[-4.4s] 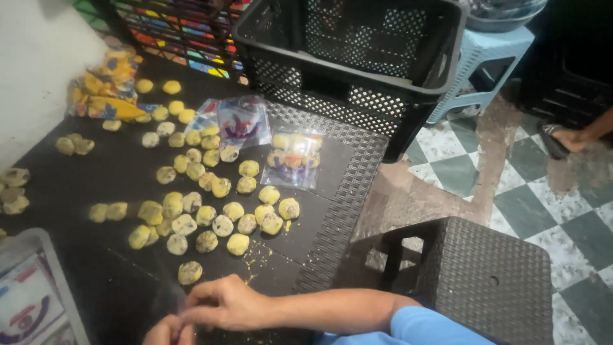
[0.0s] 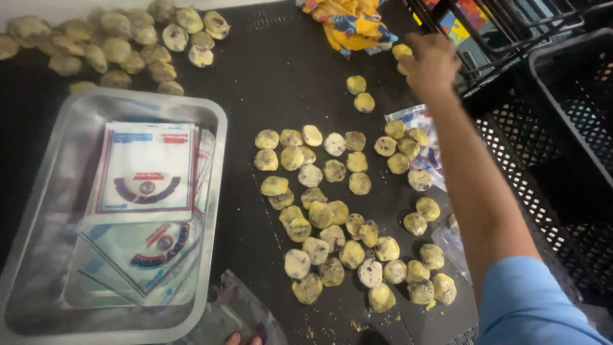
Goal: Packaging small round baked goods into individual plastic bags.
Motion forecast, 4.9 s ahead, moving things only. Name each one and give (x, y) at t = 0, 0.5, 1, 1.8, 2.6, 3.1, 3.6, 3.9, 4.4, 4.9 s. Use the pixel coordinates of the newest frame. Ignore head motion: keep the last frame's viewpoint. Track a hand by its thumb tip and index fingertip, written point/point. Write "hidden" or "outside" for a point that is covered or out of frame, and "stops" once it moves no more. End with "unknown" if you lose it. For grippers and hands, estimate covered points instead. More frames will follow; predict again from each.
round yellow pastry: (306, 288) (306, 288) (306, 288) (306, 288) (296, 294) outside hidden hidden hidden hidden
round pale pastry: (297, 264) (297, 264) (297, 264) (297, 264) (297, 264) (297, 264) (290, 266) outside outside outside
right hand: (400, 60)/(404, 43) (366, 147)/(358, 131) (360, 259)/(353, 265) outside (310, 337)/(300, 325) outside (301, 289)/(284, 277) outside outside outside

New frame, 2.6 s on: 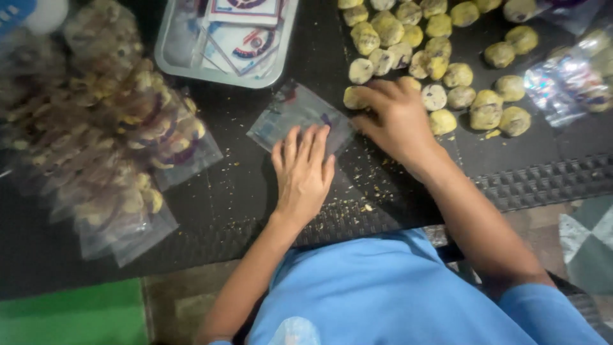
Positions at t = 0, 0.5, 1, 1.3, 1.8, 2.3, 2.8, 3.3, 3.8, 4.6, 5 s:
clear printed plastic bag: (300, 123) (299, 117) (286, 127) (286, 124) (281, 124) (277, 127) (272, 129) (277, 136) (274, 135) (268, 123) (292, 123)
round yellow pastry: hidden hidden hidden hidden hidden hidden hidden (262, 154) (253, 132) (241, 124) (269, 118)
round yellow pastry: (355, 98) (343, 142) hidden hidden hidden hidden hidden (289, 147) (272, 114) (283, 111) (289, 110)
round pale pastry: (360, 71) (360, 71) (354, 72) (349, 160) (333, 141) (322, 147) (318, 138) (315, 140) (296, 114) (306, 107) (311, 104)
left hand: (331, 154)/(326, 127) (325, 149)/(326, 123) (331, 151)/(320, 123) (318, 145)/(322, 126) (311, 152)/(321, 129) (305, 154)/(311, 133) (299, 157)/(305, 139) (276, 170)/(277, 162) (264, 172)/(261, 147) (270, 171)/(270, 157) (287, 164)/(296, 137)
right hand: (361, 122)/(354, 104) (339, 161)/(356, 150) (360, 81)/(348, 66) (343, 158)/(349, 137) (330, 152)/(335, 128) (323, 159)/(324, 152) (324, 156)/(320, 154) (326, 161)/(319, 158) (317, 159)/(298, 129) (255, 130)/(255, 127) (323, 142)/(329, 126)

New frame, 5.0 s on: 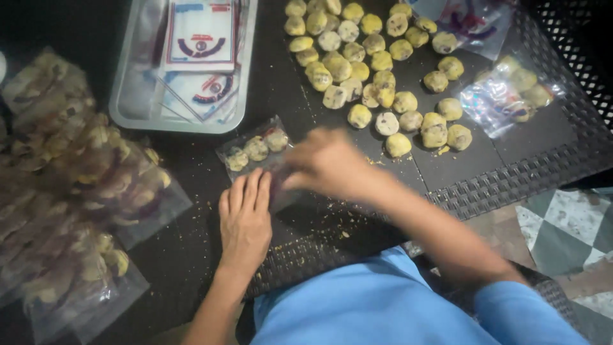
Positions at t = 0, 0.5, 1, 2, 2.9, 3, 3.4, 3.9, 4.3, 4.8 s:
clear printed plastic bag: (261, 161) (275, 161) (287, 161) (281, 167) (274, 169) (270, 166) (253, 170) (247, 166) (239, 184) (35, 87)
round yellow pastry: (237, 159) (253, 169) (263, 171) (258, 173) (248, 168) (246, 168) (236, 166) (224, 154) hidden hidden
round yellow pastry: (256, 149) (270, 153) (276, 154) (274, 157) (268, 156) (265, 155) (254, 154) (245, 143) hidden hidden
round pale pastry: (277, 140) (286, 140) (291, 140) (289, 143) (287, 145) (284, 145) (273, 144) (265, 137) hidden hidden
round yellow pastry: (359, 116) (358, 130) (313, 186) hidden hidden hidden hidden (235, 175) hidden hidden
round yellow pastry: (397, 146) (398, 145) (399, 144) (316, 194) (289, 182) (287, 181) (274, 175) (256, 161) hidden hidden
round pale speckled pastry: (387, 124) (387, 124) (387, 124) hidden (323, 190) (323, 183) (298, 167) (279, 154) hidden hidden
left hand: (260, 202)/(266, 174) (302, 184)/(295, 165) (312, 183)/(306, 161) (327, 195)/(319, 167) (312, 188)/(315, 177) (312, 189)/(314, 178) (276, 198)/(270, 175) (253, 192)/(254, 185) (237, 181)/(236, 188) (73, 90)/(69, 75)
right hand: (293, 176)/(297, 160) (360, 148)/(362, 123) (382, 172)/(374, 156) (383, 140)/(372, 125) (327, 203)/(336, 183) (324, 197)/(333, 176) (301, 191)/(306, 177) (298, 175)/(290, 173) (260, 202)/(258, 194) (233, 157)/(236, 167)

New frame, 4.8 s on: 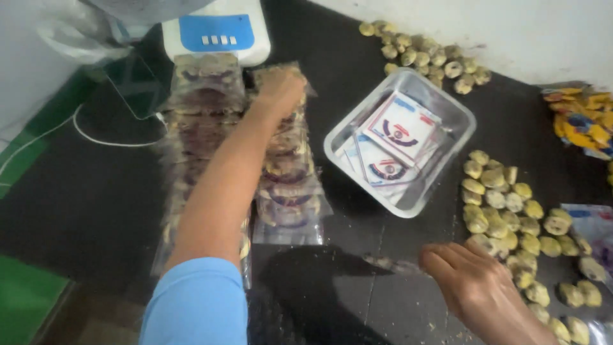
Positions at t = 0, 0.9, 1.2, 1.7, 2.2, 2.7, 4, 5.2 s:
clear printed plastic bag: (280, 84) (275, 83) (273, 89) (275, 117) (274, 129) (282, 117) stops
clear printed plastic bag: hidden hidden hidden hidden hidden hidden (404, 124) (430, 268)
row of filled pastry bags: (287, 168) (287, 168) (285, 160) (286, 183) (286, 183) (272, 172) stops
left hand: (291, 98)/(296, 88) (275, 113)/(281, 102) (312, 190)/(308, 147) (312, 247)/(320, 219) (294, 239)/(310, 222) (381, 208)/(381, 200) (379, 129)/(374, 131) (422, 306)/(434, 297)
right hand: (435, 257)/(426, 263) (253, 51)/(263, 56) (248, 63)/(256, 62) (242, 98)/(253, 89) (240, 106)/(250, 101) (353, 157)/(353, 128) outside (450, 187)/(466, 166)

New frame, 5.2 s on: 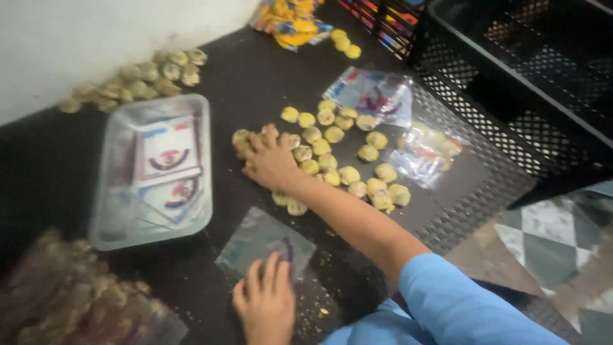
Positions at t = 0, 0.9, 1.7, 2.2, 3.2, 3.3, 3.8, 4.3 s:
clear printed plastic bag: (265, 249) (241, 250) (243, 251) (240, 252) (229, 257) (228, 259) (214, 261) (211, 267)
round yellow pastry: hidden (308, 234) (308, 234) (294, 270) hidden hidden hidden hidden
round yellow pastry: hidden (291, 226) (291, 226) (291, 226) (296, 269) (281, 264) (257, 255) hidden
left hand: (284, 281)/(284, 266) (274, 274)/(264, 251) (273, 278)/(260, 254) (265, 277)/(260, 253) (273, 268)/(266, 248) (269, 268)/(263, 249) (252, 273)/(250, 253) (260, 269)/(248, 250)
right hand: (244, 167)/(241, 141) (307, 258)/(302, 246) (305, 261)/(289, 253) (302, 260)/(302, 254) (297, 269)/(299, 255) (286, 275)/(293, 259) (263, 271)/(250, 242) (261, 262)/(265, 260)

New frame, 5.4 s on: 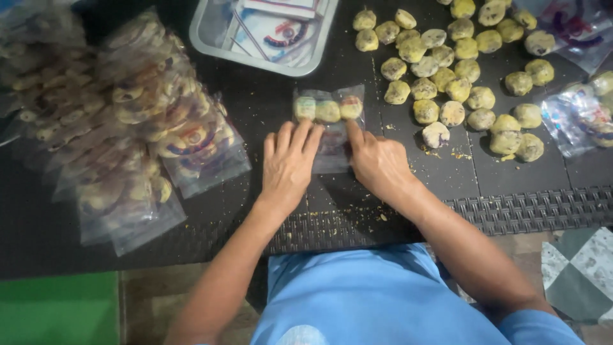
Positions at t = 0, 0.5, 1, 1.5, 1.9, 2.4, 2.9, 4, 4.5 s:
clear printed plastic bag: (329, 127) (320, 121) (327, 119) (329, 117) (332, 116) (329, 118) (323, 113) (314, 109) (305, 116)
round yellow pastry: (305, 108) (286, 116) (299, 124) (300, 118) (302, 120) (298, 118) (295, 113) (289, 93) hidden
round yellow pastry: (328, 111) (307, 106) (318, 111) (322, 107) (324, 107) (320, 107) (318, 105) (311, 93) hidden
round yellow pastry: (351, 107) (325, 96) (333, 96) (340, 92) (341, 90) (338, 93) (337, 92) (334, 89) hidden
round yellow pastry: (397, 92) (396, 95) (365, 146) hidden hidden hidden hidden (291, 113) hidden
round pale speckled pastry: (435, 135) (435, 135) (435, 135) (449, 130) (358, 136) hidden hidden (315, 111) hidden
round yellow pastry: (425, 111) (425, 111) (425, 111) (425, 111) (425, 111) (422, 126) (358, 137) (337, 109) hidden
left hand: (313, 148)/(323, 132) (319, 150)/(334, 123) (352, 145)/(354, 121) (344, 141)/(353, 114) (353, 142)/(356, 118) (356, 142)/(358, 120) (346, 145)/(352, 128) (319, 147)/(313, 134) (309, 71)/(307, 92)
right hand: (356, 150)/(353, 128) (388, 115)/(381, 98) (365, 158)/(378, 145) (437, 137)/(445, 127) (384, 140)/(384, 138) (408, 141)/(423, 121) (357, 157)/(370, 123) (344, 138)/(338, 127) (423, 162)/(420, 143)

